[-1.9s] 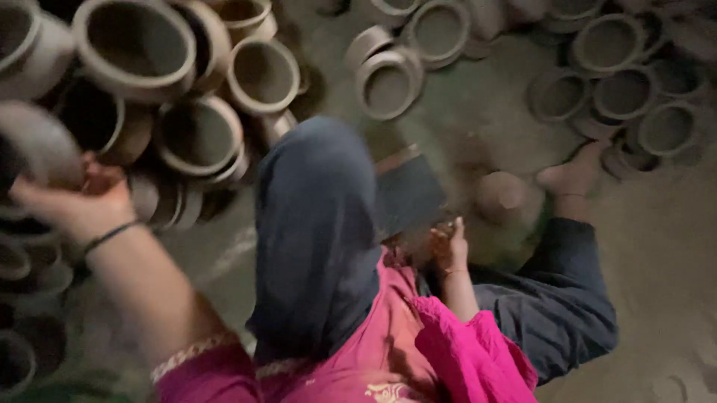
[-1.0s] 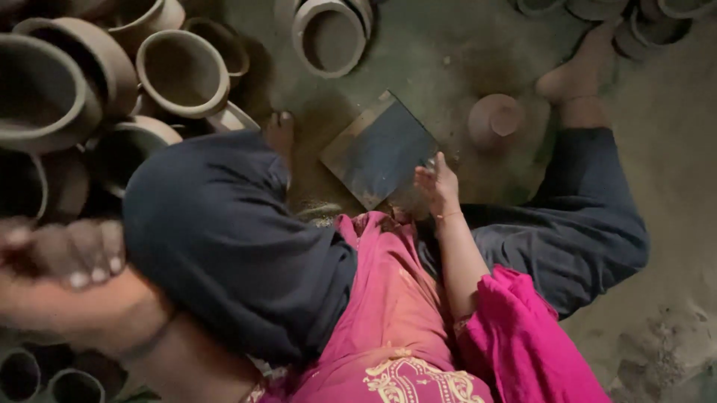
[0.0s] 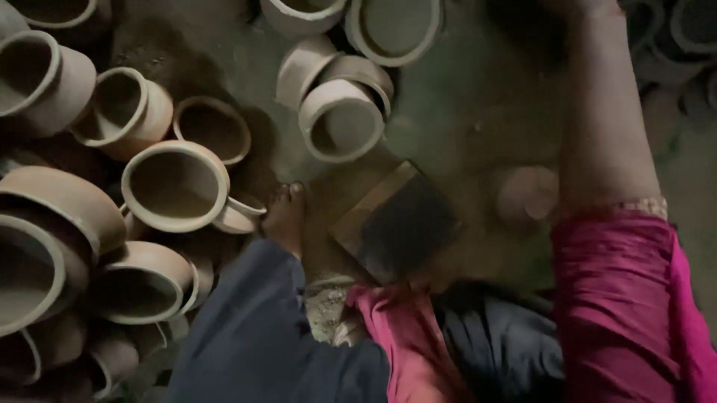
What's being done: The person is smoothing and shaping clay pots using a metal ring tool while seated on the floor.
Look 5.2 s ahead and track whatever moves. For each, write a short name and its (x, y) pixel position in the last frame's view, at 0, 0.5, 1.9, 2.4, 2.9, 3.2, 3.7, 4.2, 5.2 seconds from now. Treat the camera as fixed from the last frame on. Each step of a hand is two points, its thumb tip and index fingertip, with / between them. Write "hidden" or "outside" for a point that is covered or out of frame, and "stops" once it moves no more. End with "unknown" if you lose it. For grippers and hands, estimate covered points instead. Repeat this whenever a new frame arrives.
shallow grey clay pot: hidden (471, 256) (414, 362) (402, 366) (405, 359) (384, 363) (392, 384) (401, 339) (373, 380)
metal ring tool: (479, 276) (503, 355) (462, 343) (452, 387) (454, 349) (434, 390) (412, 361) (453, 358) (390, 388)
left hand: (403, 389)/(398, 352) (421, 397)/(419, 334) (383, 323)/(403, 325) (399, 306)/(405, 323) (387, 315)/(400, 316) (389, 306)/(406, 305) (396, 307)/(406, 302) (368, 297)/(384, 298) (402, 317)/(403, 310)

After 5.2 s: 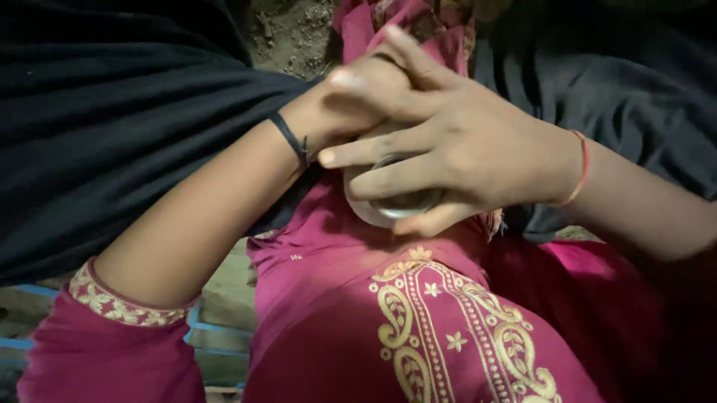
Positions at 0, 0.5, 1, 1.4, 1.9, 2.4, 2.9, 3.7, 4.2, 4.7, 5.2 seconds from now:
shallow grey clay pot: (387, 185) (402, 140) (493, 103) (474, 145) (471, 149) (466, 145) (460, 153) (488, 102) (499, 132) (497, 119) (496, 133)
metal ring tool: (403, 188) (471, 175) (626, 27) (504, 138) (499, 153) (498, 142) (499, 140) (602, 163) (629, 187) (697, 182) (677, 191)
left hand: (441, 113)/(445, 106) (399, 69)/(408, 90) (465, 113)/(470, 89) (463, 89)/(480, 130) (478, 106)/(515, 118) (468, 95)/(504, 124) (469, 112)/(505, 113) (474, 158)/(495, 60) (485, 189)/(493, 133) (480, 180)/(469, 125) (486, 189)/(492, 134)
right hand: (392, 228)/(369, 198) (455, 203)/(458, 149) (655, 42)/outside (469, 148)/(573, 74) (447, 160)/(518, 93) (454, 148)/(524, 86) (460, 142)/(519, 88) (551, 176)/(609, 132) (573, 177)/(668, 146) (621, 167)/(714, 130) (669, 183)/(703, 129)

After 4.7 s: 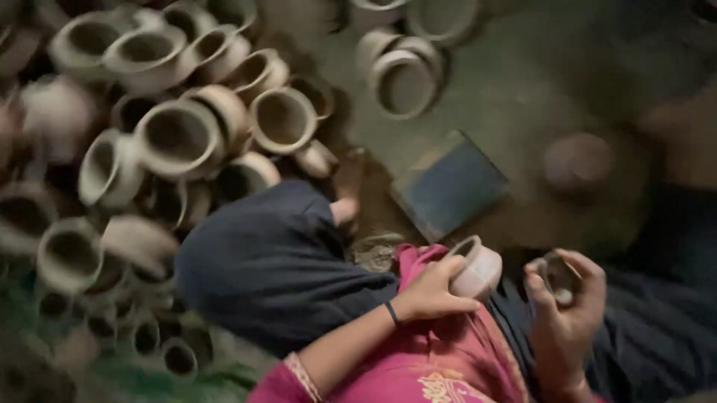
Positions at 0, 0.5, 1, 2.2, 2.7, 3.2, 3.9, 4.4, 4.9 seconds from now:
shallow grey clay pot: (473, 270) (474, 276) (474, 285) (457, 263) (504, 253) (476, 272) (475, 273) (468, 273) (468, 269)
metal ring tool: (558, 278) (550, 281) (513, 289) (501, 297) (564, 261) (499, 262) (500, 266) (489, 263) (509, 306)
left hand: (472, 306)/(459, 276) (475, 309)/(473, 279) (468, 319)/(477, 289) (435, 236)/(452, 241) (494, 273)/(476, 277) (469, 248)/(479, 272) (467, 255)/(477, 279) (463, 254)/(467, 277) (451, 241)/(468, 255)
right hand: (524, 274)/(550, 254) (540, 275)/(548, 255) (488, 290)/(513, 264) (480, 291)/(499, 273) (543, 242)/(545, 226) (485, 271)/(523, 241) (477, 272)/(501, 242) (470, 268)/(492, 241) (487, 306)/(506, 279)

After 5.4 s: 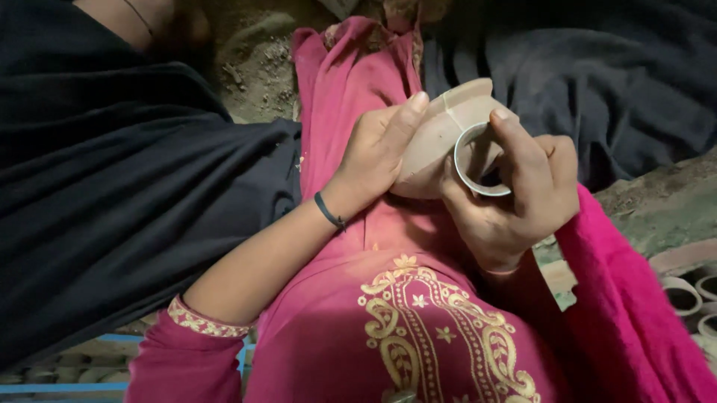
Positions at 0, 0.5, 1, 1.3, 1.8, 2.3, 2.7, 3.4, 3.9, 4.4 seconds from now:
shallow grey clay pot: (446, 139) (424, 112) (431, 107) (429, 87) (443, 93) (444, 102) (497, 120) (453, 105) (470, 133) (441, 159)
metal ring tool: (487, 160) (465, 181) (460, 166) (497, 79) (499, 109) (504, 117) (579, 31) (474, 208) (494, 28) (511, 246)
left hand: (415, 104)/(445, 128) (370, 65)/(412, 75) (378, 97)/(414, 96) (393, 102)/(418, 105) (395, 110)/(422, 112) (390, 117)/(422, 120) (461, 177)/(452, 156) (373, 97)/(413, 87) (463, 181)/(457, 136) (374, 130)/(439, 113)
right hand: (455, 161)/(503, 118) (433, 178)/(476, 141) (417, 165)/(469, 116) (467, 107)/(505, 52) (457, 122)/(508, 57) (466, 120)/(512, 58) (577, 65)/(538, 35) (442, 203)/(492, 158) (518, 32)/(468, 29) (473, 242)/(525, 188)

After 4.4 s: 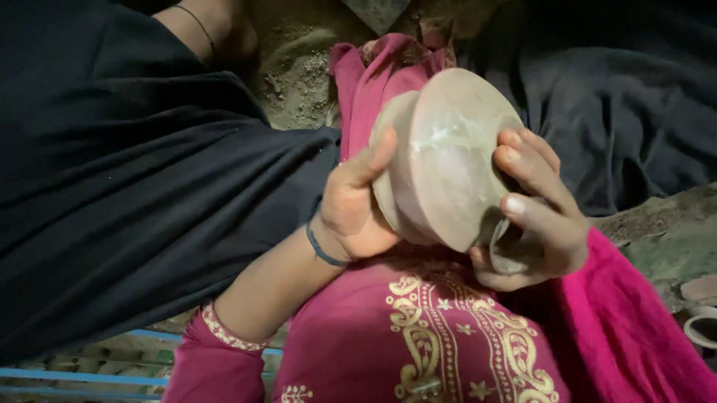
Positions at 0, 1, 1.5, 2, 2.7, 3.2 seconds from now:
shallow grey clay pot: (448, 160) (421, 134) (377, 202) (361, 198) (344, 135) (417, 113)
metal ring tool: (515, 244) (468, 206) (432, 280) hidden hidden hidden
left hand: (384, 133)/(449, 117) (411, 161)/(458, 126) (383, 226)/(435, 180) (384, 253)/(416, 210) (347, 194)/(407, 140) (390, 143)/(439, 137)
right hand: (479, 240)/(527, 187) (451, 217)/(482, 145) (434, 250)/(441, 195) (394, 157)/(369, 95) unknown

